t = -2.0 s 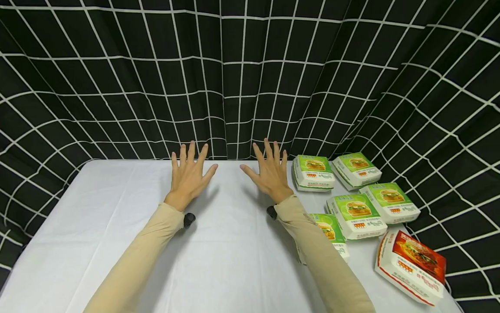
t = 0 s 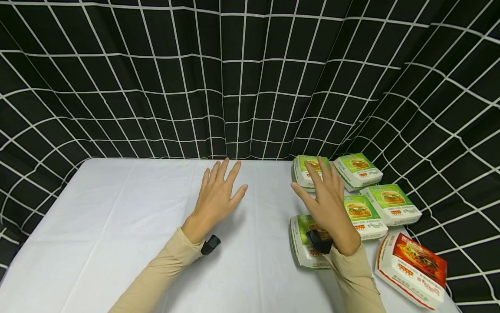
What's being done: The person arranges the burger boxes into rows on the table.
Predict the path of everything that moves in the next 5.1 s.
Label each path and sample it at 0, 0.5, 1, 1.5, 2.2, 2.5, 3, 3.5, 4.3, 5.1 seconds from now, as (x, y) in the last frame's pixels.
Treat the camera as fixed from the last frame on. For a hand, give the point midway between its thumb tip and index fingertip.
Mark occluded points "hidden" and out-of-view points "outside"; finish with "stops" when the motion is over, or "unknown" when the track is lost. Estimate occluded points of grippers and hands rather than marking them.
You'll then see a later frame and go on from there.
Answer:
green and white burger box: (316, 241) (316, 241) (316, 241) (317, 236) (306, 231) (299, 225) (289, 217) (280, 210) (262, 202) (236, 196)
left hand: (247, 173) (262, 183) (278, 200) (297, 228) (298, 233) (291, 227) (280, 219) (273, 212) (255, 205) (230, 199)
right hand: (303, 173) (322, 186) (329, 199) (333, 218) (320, 216) (314, 211) (307, 206) (301, 206) (280, 208) (255, 202)

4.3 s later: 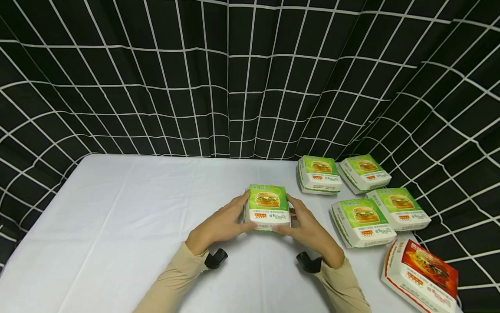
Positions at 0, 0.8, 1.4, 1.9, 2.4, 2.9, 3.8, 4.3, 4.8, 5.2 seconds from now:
green and white burger box: (268, 207) (243, 200) (218, 190) (203, 184) (193, 181) (180, 178) (161, 174) (155, 172) stops
left hand: (259, 206) (233, 200) (209, 191) (194, 184) (184, 182) (169, 181) (146, 176) (141, 174) (136, 172) (137, 168)
right hand: (285, 210) (259, 203) (235, 193) (220, 188) (213, 186) (201, 184) (181, 188) (175, 188) (175, 187) (183, 185)

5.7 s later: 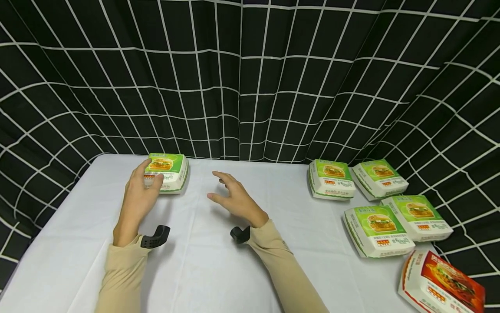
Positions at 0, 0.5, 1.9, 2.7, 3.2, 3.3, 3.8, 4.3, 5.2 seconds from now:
green and white burger box: (331, 179) (331, 179) (331, 179) (331, 179) (331, 179) (331, 179) (329, 178) (327, 175) (318, 177)
left hand: (158, 166) (179, 168) (232, 186) (265, 189) (280, 189) (282, 189) (298, 187) (306, 186) (308, 180)
right hand: (215, 183) (236, 181) (293, 185) (332, 178) (344, 181) (345, 181) (342, 183) (342, 185) (338, 185)

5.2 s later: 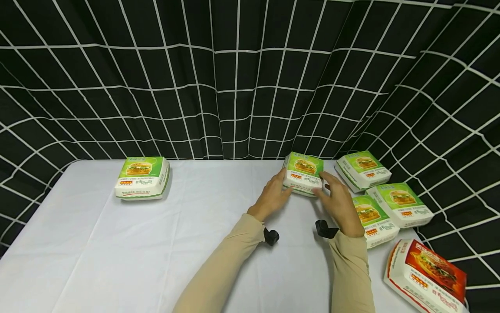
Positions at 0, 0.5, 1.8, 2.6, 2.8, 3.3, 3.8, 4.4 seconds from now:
green and white burger box: (303, 173) (296, 173) (269, 174) (252, 178) (248, 179) (239, 180) (231, 181) (223, 179)
left hand: (293, 176) (286, 174) (259, 178) (242, 184) (238, 186) (228, 184) (219, 184) (210, 184)
right hand: (323, 180) (315, 180) (289, 182) (272, 185) (268, 186) (261, 188) (254, 191) (245, 193)

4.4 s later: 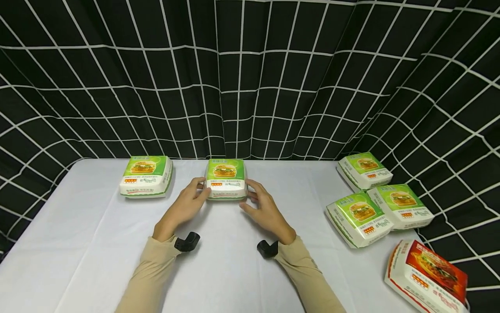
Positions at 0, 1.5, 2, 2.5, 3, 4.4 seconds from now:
green and white burger box: (226, 178) (199, 175) stops
left hand: (212, 183) (184, 179) (183, 180) (181, 177) (185, 174) (257, 194)
right hand: (247, 192) (220, 189) (219, 189) (221, 188) (229, 184) (294, 186)

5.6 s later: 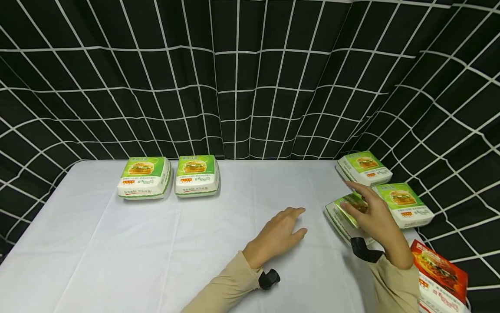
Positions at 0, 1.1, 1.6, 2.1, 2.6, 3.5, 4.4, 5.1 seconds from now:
green and white burger box: (357, 218) (345, 219) (329, 212) (323, 209) (309, 204) (289, 193) (268, 183) (255, 179)
left hand: (310, 219) (329, 227) (318, 218) (311, 214) (297, 209) (277, 200) (258, 188) (246, 184)
right hand: (348, 193) (358, 205) (345, 205) (340, 205) (328, 207) (307, 200) (286, 188) (273, 183)

